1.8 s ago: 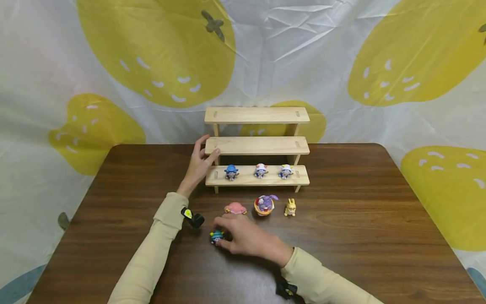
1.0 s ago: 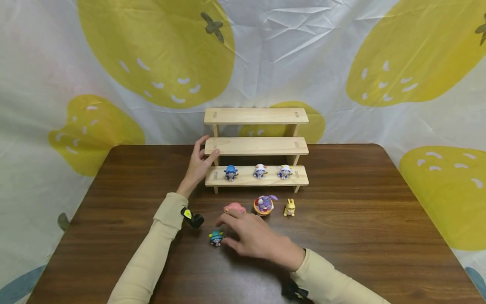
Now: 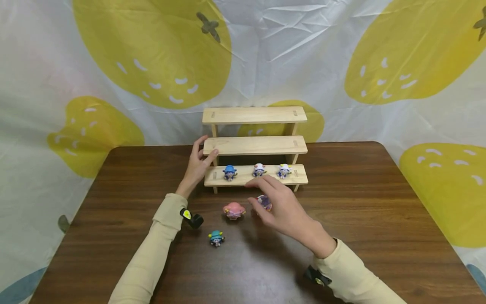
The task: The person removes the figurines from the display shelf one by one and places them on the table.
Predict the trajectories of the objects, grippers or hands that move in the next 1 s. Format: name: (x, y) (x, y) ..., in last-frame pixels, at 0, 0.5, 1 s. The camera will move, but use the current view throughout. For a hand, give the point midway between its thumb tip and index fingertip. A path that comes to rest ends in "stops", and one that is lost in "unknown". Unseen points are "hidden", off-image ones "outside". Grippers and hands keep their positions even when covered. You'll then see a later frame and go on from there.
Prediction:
right hand: (250, 190) (266, 174) (279, 170)

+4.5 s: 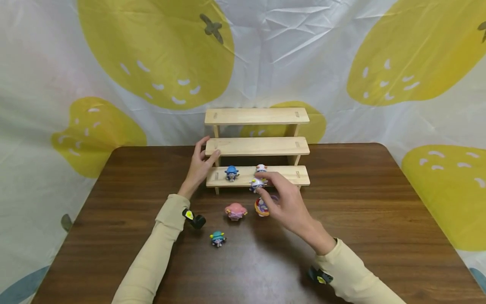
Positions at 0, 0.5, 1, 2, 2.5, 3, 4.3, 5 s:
white-and-yellow-hat figurine: (257, 185) (251, 195) (247, 210) (244, 230) (244, 235) stops
right hand: (258, 181) (253, 192) (248, 206) (245, 225) (245, 230) (246, 230) (256, 209) (266, 176)

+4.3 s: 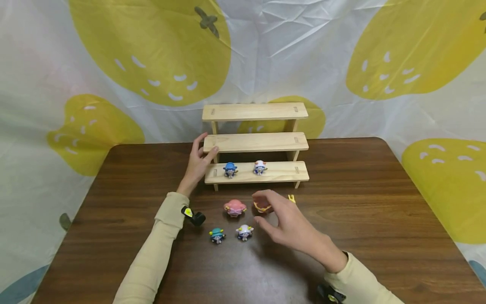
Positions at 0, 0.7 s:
right hand: (255, 205) (265, 172)

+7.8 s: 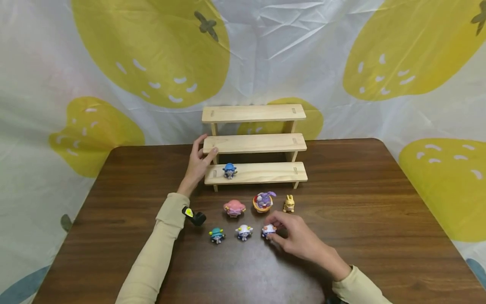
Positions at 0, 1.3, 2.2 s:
right hand: (268, 226) (274, 218) (257, 195)

